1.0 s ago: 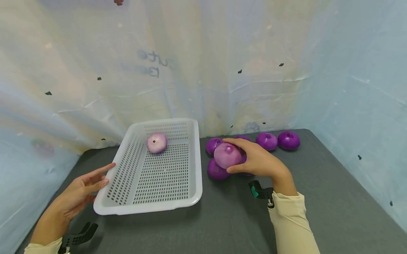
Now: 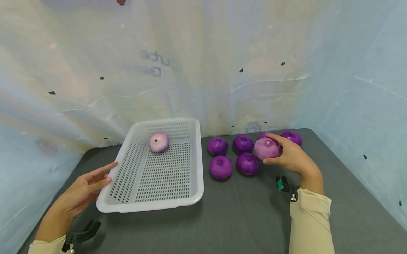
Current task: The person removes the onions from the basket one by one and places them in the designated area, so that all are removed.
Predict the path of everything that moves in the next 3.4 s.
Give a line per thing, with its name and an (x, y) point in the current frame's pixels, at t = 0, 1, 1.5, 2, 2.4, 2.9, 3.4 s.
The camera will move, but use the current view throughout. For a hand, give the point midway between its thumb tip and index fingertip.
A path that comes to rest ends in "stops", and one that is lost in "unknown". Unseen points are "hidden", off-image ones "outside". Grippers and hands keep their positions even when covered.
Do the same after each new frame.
light pink-purple onion: (266, 149) (274, 157) (274, 159) stops
right hand: (261, 148) (270, 157) (269, 157) (270, 157) (269, 147) (216, 142) (152, 134)

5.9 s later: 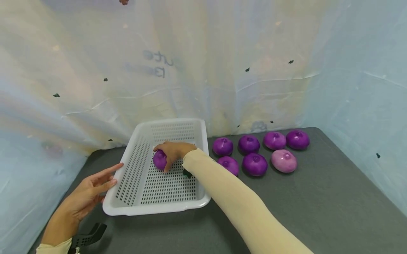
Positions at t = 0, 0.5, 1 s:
purple onion with pale underside: (162, 160) (158, 162) (152, 154)
right hand: (155, 161) (151, 163) (146, 155)

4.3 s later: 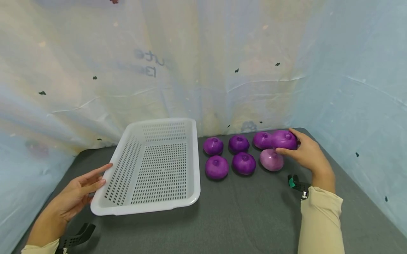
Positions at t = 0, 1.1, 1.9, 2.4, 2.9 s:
purple onion with pale underside: (284, 141) (295, 155) stops
right hand: (281, 139) (293, 152) (305, 140) (302, 136) (287, 133)

